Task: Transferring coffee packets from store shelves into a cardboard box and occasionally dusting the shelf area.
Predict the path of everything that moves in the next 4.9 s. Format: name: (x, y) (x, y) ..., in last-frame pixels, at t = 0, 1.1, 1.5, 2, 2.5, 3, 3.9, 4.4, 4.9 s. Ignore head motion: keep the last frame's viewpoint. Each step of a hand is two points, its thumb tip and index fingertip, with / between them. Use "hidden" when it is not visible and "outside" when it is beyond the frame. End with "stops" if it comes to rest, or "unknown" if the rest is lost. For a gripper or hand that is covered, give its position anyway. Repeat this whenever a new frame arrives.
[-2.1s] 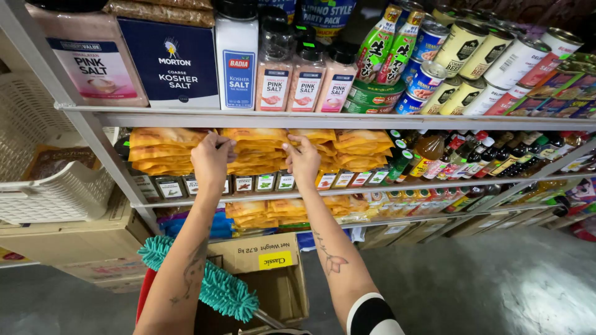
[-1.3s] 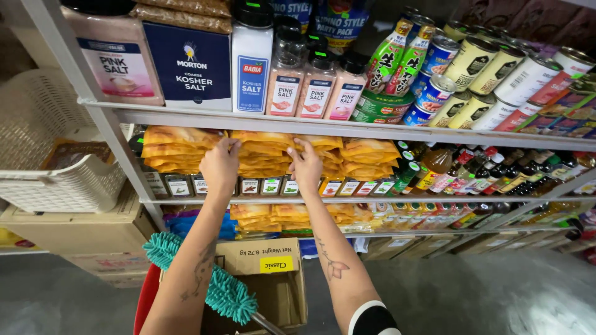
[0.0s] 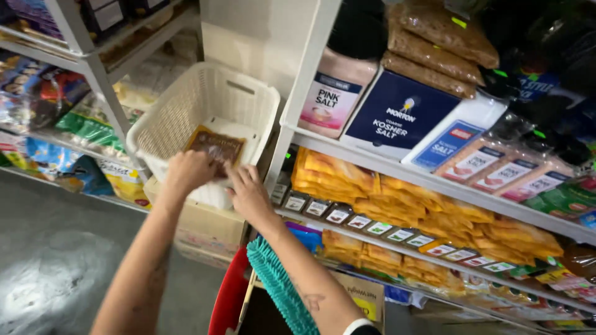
teal microfiber duster: (282, 290) (277, 284) outside outside (341, 333) stops
yellow OldTown coffee packet: (214, 151) (211, 127) (286, 252) outside outside outside outside outside outside
left hand: (216, 165)/(206, 166) (204, 124)/(200, 127) (261, 278)/(254, 279) outside outside outside outside outside outside
right hand: (230, 193)/(226, 167) (287, 304)/(297, 275) (373, 323)/(328, 274) outside outside outside outside outside outside

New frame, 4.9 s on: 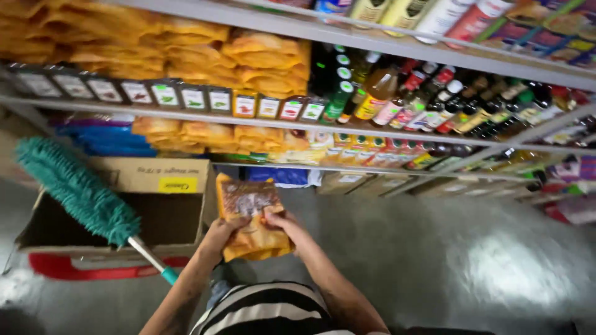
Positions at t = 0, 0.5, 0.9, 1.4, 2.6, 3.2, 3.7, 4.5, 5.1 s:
teal microfiber duster: (89, 203) (89, 203) (89, 203) (89, 203) (74, 198) (45, 185) (42, 174) (42, 194) (42, 194)
yellow OldTown coffee packet: (252, 218) (268, 193) (268, 156) (279, 90) (180, 206) (81, 198) (87, 199) stops
yellow OldTown coffee packet: hidden hidden hidden hidden hidden hidden hidden (217, 138) (186, 187)
left hand: (246, 219)/(250, 221) (260, 218)/(260, 207) (259, 181)/(256, 165) (264, 97)/(265, 95) (134, 211)/(76, 206) (60, 235)/(18, 210) (57, 210)/(8, 188) (154, 182)/(160, 178) (174, 200)/(174, 209)
right hand: (268, 216)/(263, 213) (284, 226)/(279, 214) (294, 179)/(291, 173) (307, 105)/(295, 109) (204, 207)/(199, 204) (108, 208)/(107, 207) (153, 206)/(156, 199) (222, 139)/(220, 141) (219, 232)/(216, 235)

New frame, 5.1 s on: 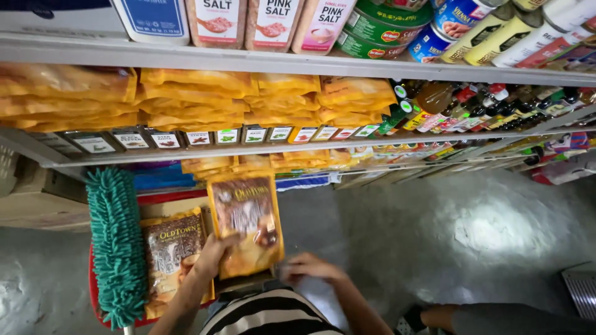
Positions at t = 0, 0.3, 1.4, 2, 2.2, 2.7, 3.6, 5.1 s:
yellow OldTown coffee packet: (246, 223) (255, 221) (240, 228) (245, 228) (242, 223) (232, 218) (241, 210) (240, 215)
left hand: (239, 240)/(238, 247) (245, 241)/(246, 235) (225, 208)/(224, 202) (230, 222)/(234, 218) (223, 225)/(216, 197) (222, 201)/(223, 191) (236, 216)/(228, 206) (214, 207)/(221, 201)
right hand: (291, 266)/(286, 268) (269, 234)/(267, 233) (263, 210)/(265, 196) (265, 212)/(252, 214) (264, 209)/(249, 207) (248, 234)/(250, 215) (263, 214)/(263, 213) (271, 206)/(269, 200)

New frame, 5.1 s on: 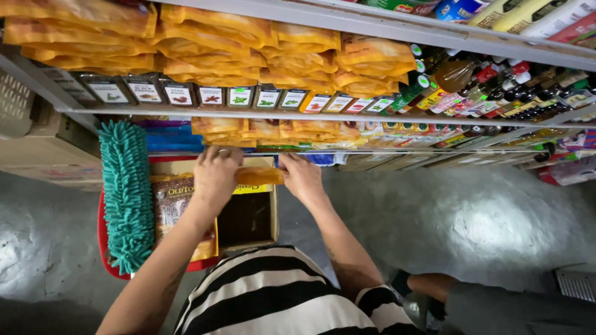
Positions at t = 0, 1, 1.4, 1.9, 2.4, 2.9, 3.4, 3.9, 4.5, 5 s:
yellow OldTown coffee packet: (256, 176) (248, 185) (239, 194) (183, 232) (183, 234) (179, 237) (175, 241) stops
yellow OldTown coffee packet: hidden hidden hidden hidden hidden (231, 136) (226, 142) (255, 196) (241, 167) (237, 192)
left hand: (230, 167)/(238, 161) (238, 201)/(237, 189) (228, 202)/(227, 197) (173, 247)/(156, 237) (159, 238)/(142, 238) (218, 199)/(216, 197) (188, 162)/(203, 166) (239, 208)/(241, 187) (235, 182)/(236, 175) (230, 190)/(237, 195)
right hand: (285, 172)/(284, 165) (288, 184)/(285, 177) (251, 190)/(251, 192) (198, 225)/(195, 215) (209, 221)/(213, 226) (250, 132)/(251, 131) (253, 160)/(253, 156) (271, 199)/(267, 182) (266, 158)/(264, 149) (266, 196)/(262, 184)

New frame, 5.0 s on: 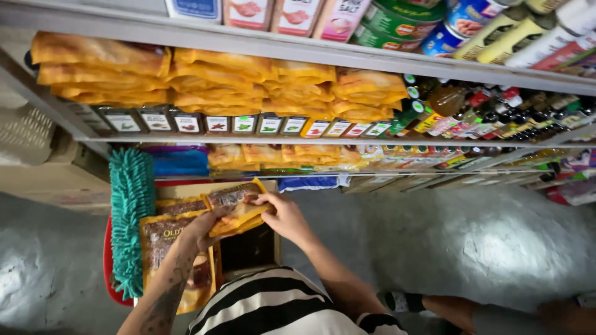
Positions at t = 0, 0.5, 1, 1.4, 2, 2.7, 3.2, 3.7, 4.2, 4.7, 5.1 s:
yellow OldTown coffee packet: (237, 208) (244, 208) (248, 196) (245, 195) (257, 185) (257, 213) (260, 203) (302, 195) (262, 207) (202, 225) (179, 251)
left hand: (230, 207)/(237, 212) (221, 206)/(224, 199) (236, 204)/(242, 194) (232, 194)/(231, 187) (239, 188)/(241, 182) (248, 204)/(260, 211) (257, 210)/(246, 183) (228, 204)/(224, 190) (253, 219)/(248, 203) (184, 217)/(180, 223) (162, 245)/(135, 244)
right hand: (264, 211)/(260, 200) (266, 200)/(264, 194) (275, 186)/(261, 183) (261, 198)/(263, 185) (277, 185)/(280, 182) (276, 226)/(278, 222) (283, 209)/(286, 185) (308, 187)/(309, 176) (284, 191)/(284, 176) (230, 181)/(225, 180) (199, 235)/(198, 211)

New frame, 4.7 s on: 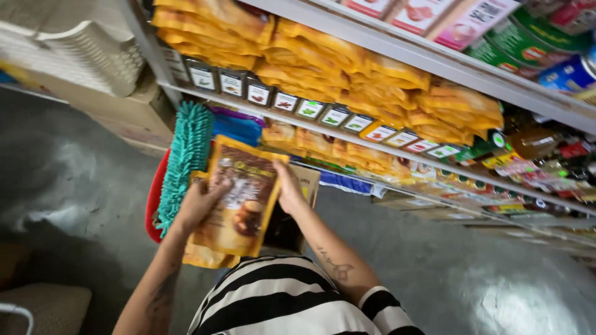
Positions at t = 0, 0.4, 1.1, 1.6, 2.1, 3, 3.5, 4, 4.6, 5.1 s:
yellow OldTown coffee packet: (240, 196) (212, 213) (204, 221) (202, 219) stops
yellow OldTown coffee packet: hidden hidden hidden (345, 164) (317, 179) (317, 196) (309, 181) (302, 197) (299, 184) (294, 186)
left hand: (228, 185)/(221, 188) (199, 204)/(176, 196) (250, 199)/(240, 177) (258, 201)/(257, 183) (287, 180)/(299, 188) (257, 174)/(255, 165) (293, 204)/(291, 194) (294, 216)/(294, 189) (273, 172)/(280, 163) (288, 197)/(285, 178)
right hand: (277, 163)/(271, 160) (234, 205)/(238, 182) (314, 158)/(312, 160) (355, 158)/(355, 161) (333, 206)/(332, 203) (326, 202)/(329, 192) (326, 198)/(322, 184) (321, 200)/(310, 193) (318, 197)/(327, 189) (307, 193)/(312, 190)

